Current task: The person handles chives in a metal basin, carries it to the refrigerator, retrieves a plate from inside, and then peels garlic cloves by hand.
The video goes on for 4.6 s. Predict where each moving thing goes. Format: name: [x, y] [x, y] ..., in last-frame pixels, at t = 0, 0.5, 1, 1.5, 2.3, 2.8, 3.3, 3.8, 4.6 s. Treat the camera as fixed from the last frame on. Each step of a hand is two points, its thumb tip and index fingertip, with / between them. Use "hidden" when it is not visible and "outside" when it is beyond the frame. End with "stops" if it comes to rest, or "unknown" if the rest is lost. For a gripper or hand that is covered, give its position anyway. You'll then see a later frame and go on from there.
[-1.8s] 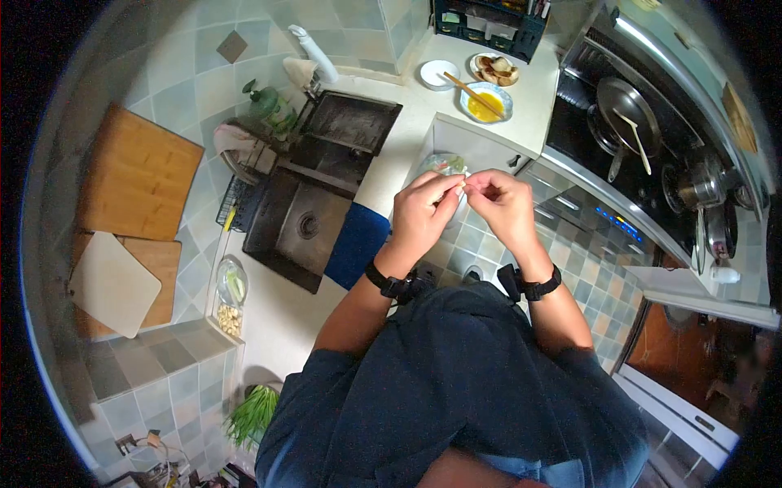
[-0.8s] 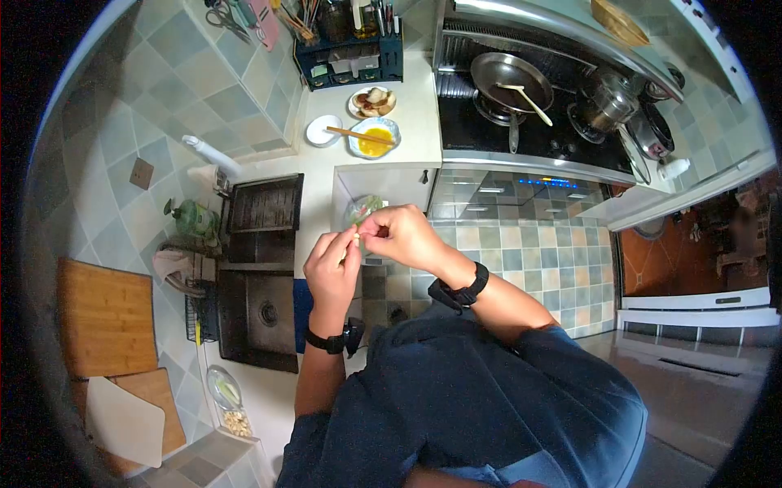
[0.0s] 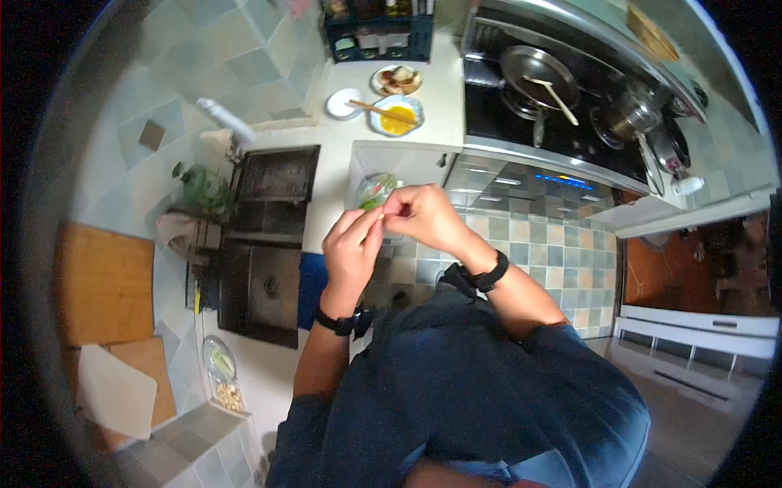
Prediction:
small garlic clove: [382, 215] [374, 210] [358, 213] [356, 222] [361, 222] [368, 218] [365, 223] [364, 230] [370, 224]
white garlic piece: hidden [377, 226] [363, 242] [356, 249] [354, 248] [358, 243] [358, 245] hidden hidden
left hand: [378, 222]/[379, 209] [367, 213]/[376, 202] [354, 216]/[364, 207] [352, 224]/[358, 214] [358, 224]/[367, 217] [363, 220]/[368, 214] [363, 223]/[366, 218] [363, 231]/[365, 224] [369, 228]/[373, 220]
right hand: [391, 220]/[394, 216] [386, 213]/[383, 208] [375, 222]/[373, 219] [392, 213]/[388, 207] [377, 203]/[374, 215] [380, 214]/[373, 213] [378, 228]/[373, 224] [372, 237]/[372, 231] [378, 231]/[382, 228]

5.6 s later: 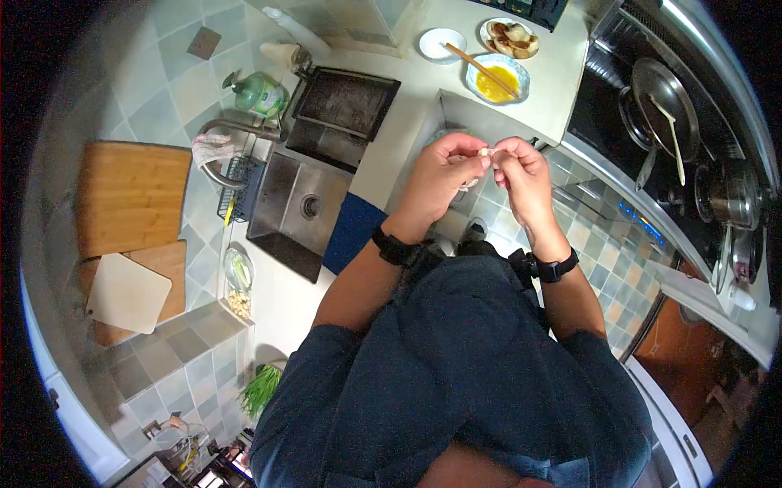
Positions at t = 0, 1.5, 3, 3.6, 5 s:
small garlic clove: [485, 151] [387, 160] [404, 156] [398, 152] [392, 160]
white garlic piece: [470, 183] [371, 190] [387, 187] hidden hidden
left hand: [485, 164]/[485, 148] [381, 167]/[381, 159] [397, 162]/[402, 152] [394, 160]/[393, 147] [383, 163]/[381, 152]
right hand: [497, 153]/[493, 153] [398, 162]/[399, 161] [440, 150]/[436, 153] [413, 148]/[409, 150] [405, 158]/[399, 153]

